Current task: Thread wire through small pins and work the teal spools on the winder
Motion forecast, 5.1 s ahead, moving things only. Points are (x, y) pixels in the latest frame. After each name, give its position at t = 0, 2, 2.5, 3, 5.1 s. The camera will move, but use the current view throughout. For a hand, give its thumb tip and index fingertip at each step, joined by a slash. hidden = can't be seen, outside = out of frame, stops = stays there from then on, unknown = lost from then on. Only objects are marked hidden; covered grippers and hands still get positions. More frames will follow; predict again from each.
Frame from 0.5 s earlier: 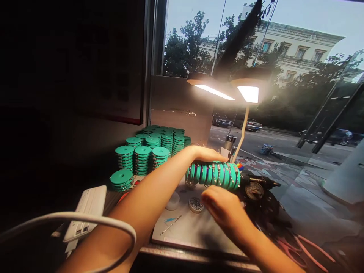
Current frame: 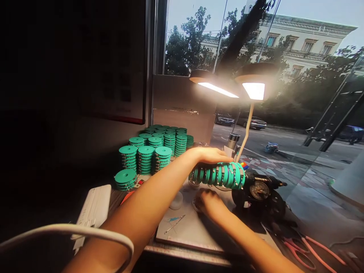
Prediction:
stack of teal spools: (217, 174) (207, 173) (207, 174) (205, 174) (204, 173)

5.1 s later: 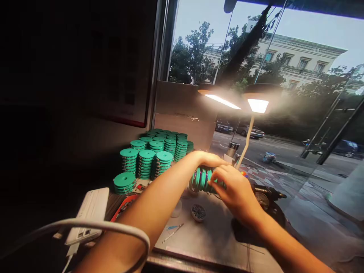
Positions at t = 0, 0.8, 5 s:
stack of teal spools: (206, 180) (219, 183) hidden
left hand: (234, 168)/(226, 169) (226, 170)/(224, 170) unknown
right hand: (210, 185)/(211, 190) (201, 208)/(200, 209) (198, 181)/(199, 188)

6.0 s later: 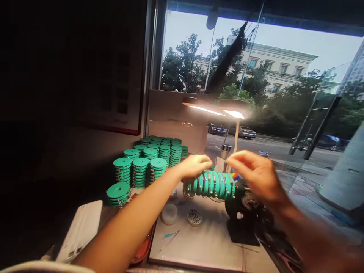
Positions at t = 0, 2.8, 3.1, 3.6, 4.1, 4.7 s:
black ring nut: hidden (189, 237) (193, 248) (192, 242) stops
left hand: (208, 162)/(211, 163) (188, 233)/(184, 230) (194, 258)/(192, 242) (183, 201)/(174, 176) unknown

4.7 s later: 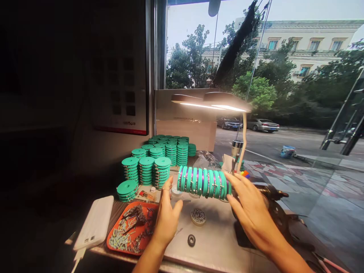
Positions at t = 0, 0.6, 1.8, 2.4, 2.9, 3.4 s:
stack of teal spools: (204, 183) (204, 182) (205, 184) (205, 183) (132, 176) (158, 136)
left hand: (178, 200)/(171, 178) (177, 198)/(170, 178) (180, 194)/(171, 174) (183, 199)/(175, 175) (122, 185)/(110, 169) (150, 142)/(153, 122)
right hand: (235, 194)/(230, 174) (209, 160)/(200, 155) (230, 171)/(221, 167) (235, 207)/(232, 184) (154, 203)/(161, 174) (166, 157)/(169, 146)

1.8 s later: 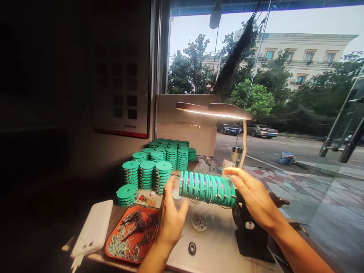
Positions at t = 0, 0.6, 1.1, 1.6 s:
stack of teal spools: (207, 189) (207, 188) (135, 179) (161, 140)
left hand: (182, 199)/(173, 178) (185, 204)/(177, 179) (124, 189)/(112, 172) (153, 146)/(157, 127)
right hand: (233, 176)/(224, 172) (237, 213)/(234, 189) (156, 207)/(163, 178) (168, 160)/(171, 150)

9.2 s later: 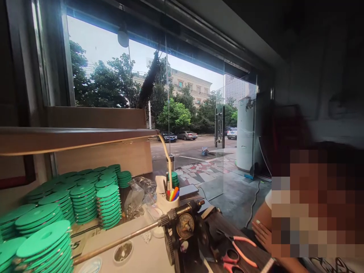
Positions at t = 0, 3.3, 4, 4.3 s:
stack of teal spools: (58, 207) (40, 244) (35, 236) (56, 222)

